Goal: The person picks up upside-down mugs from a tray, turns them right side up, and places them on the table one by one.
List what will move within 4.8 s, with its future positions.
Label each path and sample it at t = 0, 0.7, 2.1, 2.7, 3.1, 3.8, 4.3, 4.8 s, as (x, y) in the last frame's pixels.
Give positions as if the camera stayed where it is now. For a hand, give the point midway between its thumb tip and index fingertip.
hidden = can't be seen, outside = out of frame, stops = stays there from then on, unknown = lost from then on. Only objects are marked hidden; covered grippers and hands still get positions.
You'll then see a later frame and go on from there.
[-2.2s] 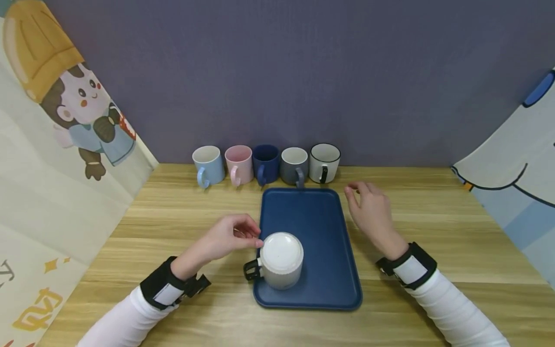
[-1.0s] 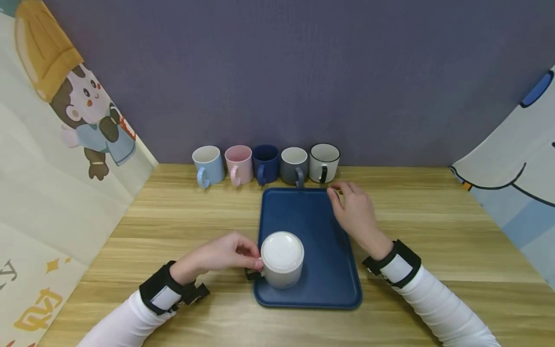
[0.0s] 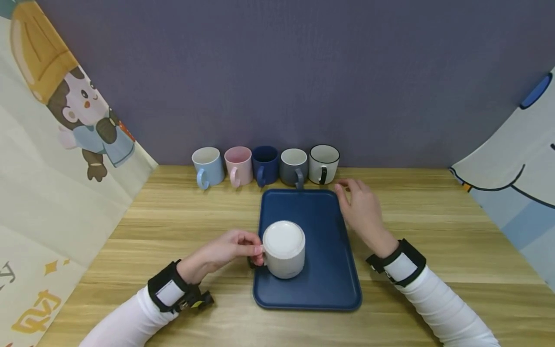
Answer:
white ribbed mug with black handle: (284, 250) (285, 211) (299, 159) (298, 152) (301, 147) (306, 143) stops
left hand: (264, 257) (263, 221) (282, 177) (283, 168) (287, 164) (294, 163) (295, 164) (298, 166)
right hand: (341, 184) (346, 179) (325, 185) (311, 182) (307, 182) (314, 169) (322, 168) (324, 168)

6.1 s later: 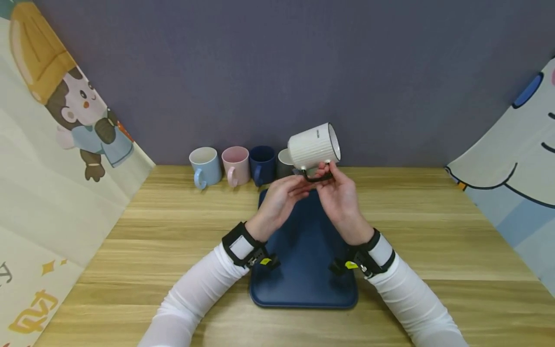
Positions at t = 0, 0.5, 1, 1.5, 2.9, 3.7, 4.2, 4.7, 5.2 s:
white ribbed mug with black handle: (314, 147) (345, 138) (355, 143) (359, 148) (356, 160) (353, 163) (351, 165) stops
left hand: (307, 177) (303, 179) (295, 182) (287, 189) (257, 198) (244, 200) stops
right hand: (334, 163) (359, 154) (365, 154) (367, 155) (363, 163) (361, 165) (358, 167) (354, 170) (350, 170)

